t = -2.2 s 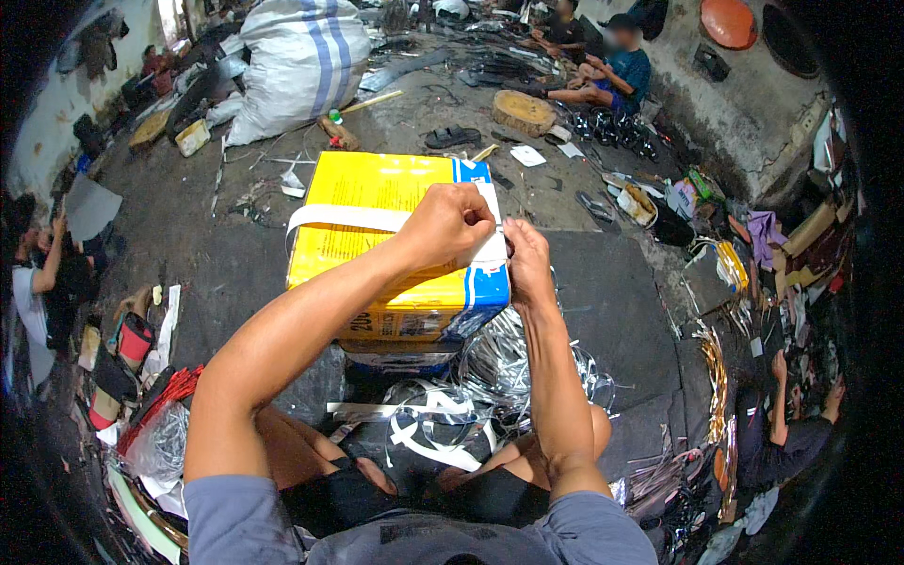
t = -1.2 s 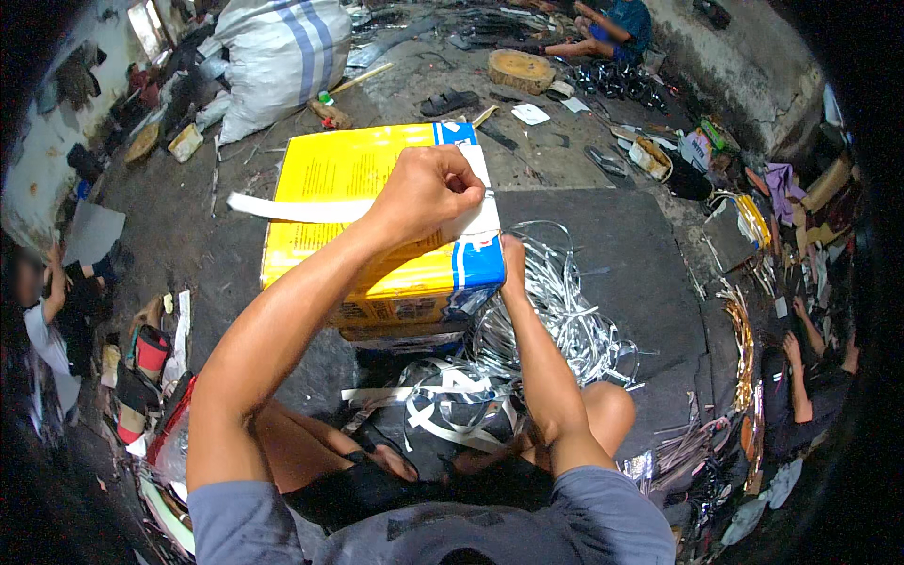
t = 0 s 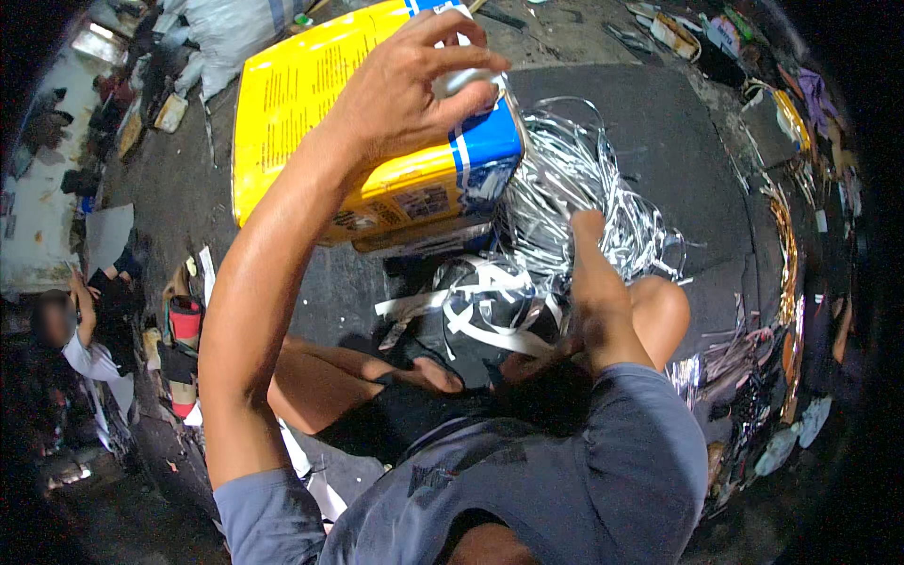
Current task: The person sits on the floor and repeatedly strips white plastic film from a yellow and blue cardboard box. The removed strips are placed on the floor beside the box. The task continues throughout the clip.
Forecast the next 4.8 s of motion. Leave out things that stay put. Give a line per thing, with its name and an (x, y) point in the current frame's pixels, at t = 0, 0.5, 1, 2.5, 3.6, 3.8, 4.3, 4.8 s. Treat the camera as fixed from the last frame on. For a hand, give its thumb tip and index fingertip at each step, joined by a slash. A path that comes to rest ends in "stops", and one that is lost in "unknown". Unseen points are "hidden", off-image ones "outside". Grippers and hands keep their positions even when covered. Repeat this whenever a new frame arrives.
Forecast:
white and silver plastic strip: hidden (473, 294) (486, 302) (297, 124) (280, 117) (279, 116) (286, 113) (292, 118)
left hand: (488, 88)/(499, 65) (510, 150)/(532, 130) (458, 350)/(458, 323) (176, 198)/(181, 201) (464, 78)/(458, 77) (464, 75)/(456, 73) (458, 70)/(457, 70) (464, 63)/(461, 61)
right hand: (576, 208)/(575, 215) (488, 277)/(500, 267) (511, 282)/(512, 277) (525, 68)/(537, 80) (487, 77)/(486, 65) (491, 75)/(487, 60) (483, 65)/(502, 46) (488, 50)/(508, 70)

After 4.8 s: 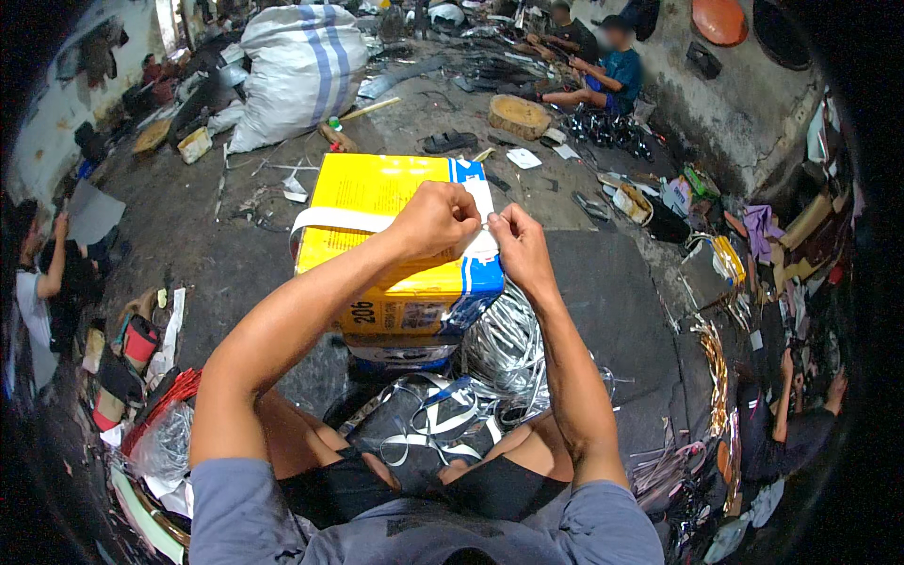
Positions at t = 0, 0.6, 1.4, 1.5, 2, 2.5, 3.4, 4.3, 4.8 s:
white and silver plastic strip: (342, 218) (351, 219) (483, 272) (483, 281) (482, 296) (487, 312) hidden hidden hidden
white and silver plastic strip: hidden hidden hidden hidden hidden hidden (414, 447) (392, 222) (331, 212)
left hand: (474, 222)/(472, 220) (489, 225)/(486, 221) (482, 226)/(480, 224) (481, 226)/(481, 225) (479, 239)/(487, 233) (479, 251)/(493, 227) (437, 423)/(441, 333) (371, 192)/(383, 156) (466, 230)/(463, 220)
right hand: (490, 215)/(498, 232) (499, 180)/(496, 207) (475, 316)/(477, 321) (473, 325)/(479, 332) (489, 343)/(490, 349) (505, 357)/(506, 358) (415, 412)/(421, 408) (464, 224)/(470, 209) (482, 232)/(485, 219)

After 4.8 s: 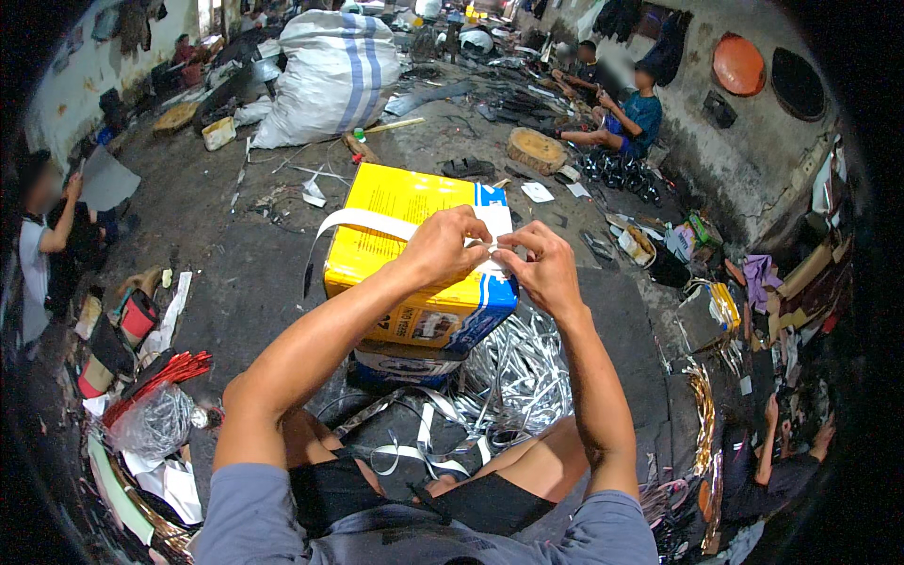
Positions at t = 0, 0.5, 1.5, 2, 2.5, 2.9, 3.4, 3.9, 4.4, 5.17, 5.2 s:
white and silver plastic strip: (362, 219) (368, 218) (366, 221) (376, 225) (375, 228) (365, 248) (492, 321) (497, 326) (505, 334) hidden hidden
left hand: (487, 252)/(484, 243) (489, 260)/(486, 248) (486, 248)/(484, 244) (503, 250)/(499, 249) (501, 252)/(498, 250) (501, 251)/(498, 249) (504, 255)/(503, 253) (496, 263)/(508, 258) (505, 278)/(514, 253) (437, 388)/(458, 364) (426, 400)/(446, 373)
right hand: (502, 256)/(505, 245) (505, 262)/(507, 252) (504, 247)/(514, 259) (520, 251)/(518, 264) (510, 236)/(506, 252) (487, 308)/(484, 315) (481, 356)/(491, 370) (490, 370)/(495, 379) (515, 390)/(516, 394) (417, 409)/(418, 402) (414, 410)/(413, 405)

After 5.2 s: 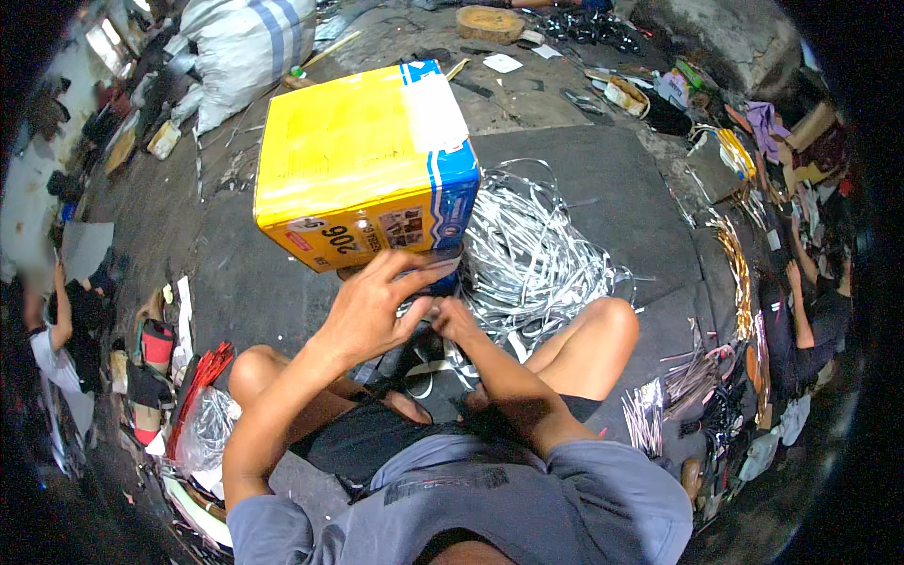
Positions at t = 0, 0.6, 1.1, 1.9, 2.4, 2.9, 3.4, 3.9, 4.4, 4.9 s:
white and silver plastic strip: (435, 331) (384, 210) (291, 142) (299, 143) (304, 141) (300, 150) (309, 149) (312, 158) (477, 193) (483, 199)
left hand: (421, 308)/(431, 272) (288, 274)/(284, 265) (413, 114)/(406, 80) (440, 128)/(435, 123) (434, 117)/(432, 114) (446, 117)/(443, 114) (457, 116)/(451, 114) (451, 115)/(447, 114) (452, 118)/(448, 117) (455, 125)/(462, 119)
right hand: (434, 315)/(432, 311) (503, 177)/(515, 167) (437, 109)/(438, 98) (459, 124)/(461, 118) (459, 117)/(462, 112) (467, 102)/(477, 124) (473, 73)/(472, 110) (467, 167)/(468, 175) (478, 227)/(490, 242) (487, 242)/(505, 254)

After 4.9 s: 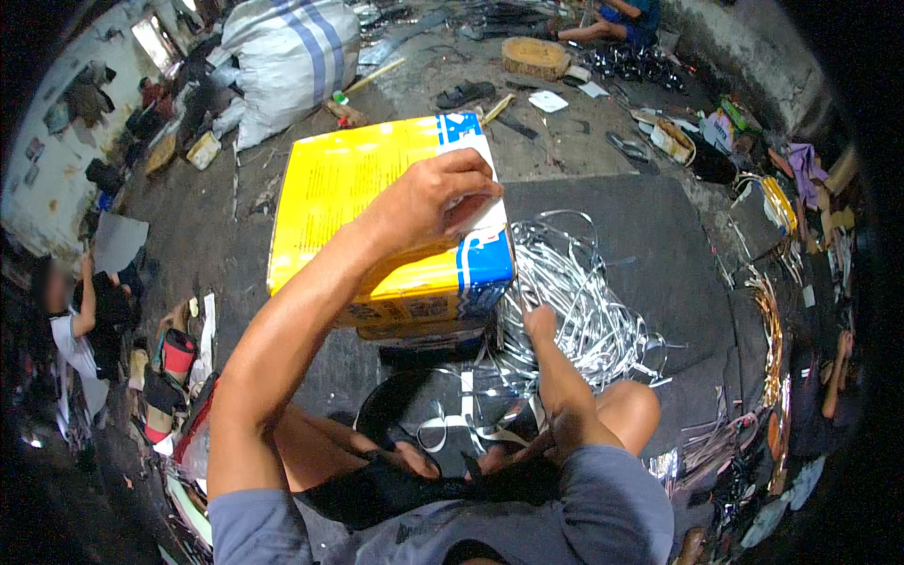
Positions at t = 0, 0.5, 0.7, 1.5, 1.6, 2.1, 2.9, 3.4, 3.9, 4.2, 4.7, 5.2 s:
white and silver plastic strip: (517, 266) (543, 262) hidden hidden hidden hidden hidden hidden hidden hidden hidden hidden
white and silver plastic strip: hidden hidden hidden (511, 400) (504, 399) (440, 422) (321, 209) (309, 206) (318, 207) (318, 207) (319, 210) (328, 212)
left hand: (488, 201)/(496, 195) (497, 216)/(505, 185) (519, 281)/(546, 269) (509, 408)/(514, 401) (508, 395)/(510, 392) (433, 416)/(431, 410) (210, 222)/(211, 204) (463, 187)/(460, 175) (468, 200)/(464, 190) (464, 194)/(458, 189) (467, 193)/(464, 189) (491, 192)/(486, 193)
right hand: (519, 302)/(537, 314) (562, 316)/(559, 320) (582, 287)/(572, 288) (514, 405)/(503, 371) (504, 419)/(497, 375) (507, 428)/(506, 370) (462, 191)/(462, 172) (479, 194)/(484, 174) (486, 200)/(486, 185) (483, 188)/(487, 179) (486, 175)/(505, 190) (514, 180)/(516, 194)

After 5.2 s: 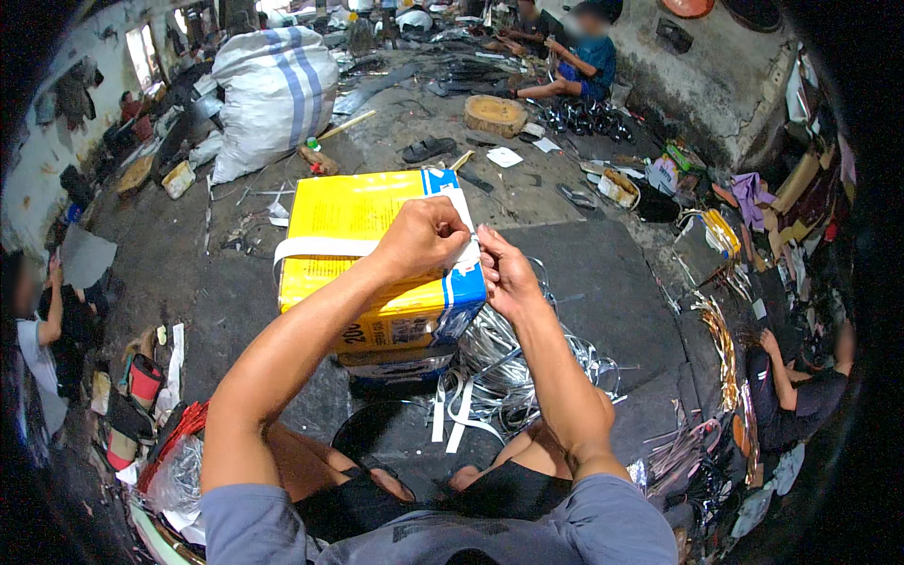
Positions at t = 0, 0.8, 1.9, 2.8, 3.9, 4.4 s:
white and silver plastic strip: (325, 246) (312, 259) (475, 303) hidden hidden hidden
white and silver plastic strip: hidden hidden hidden (443, 422) (384, 326) (366, 233)
left hand: (463, 234)/(459, 235) (457, 232)/(454, 231) (452, 246)/(466, 240) (472, 360)/(495, 341) (302, 349)/(293, 341) (333, 202)/(338, 164)
right hand: (481, 225)/(483, 237) (464, 278)/(465, 288) (491, 349)/(499, 355) (446, 394)/(450, 394) (470, 309)/(470, 284) (443, 229)/(447, 225)

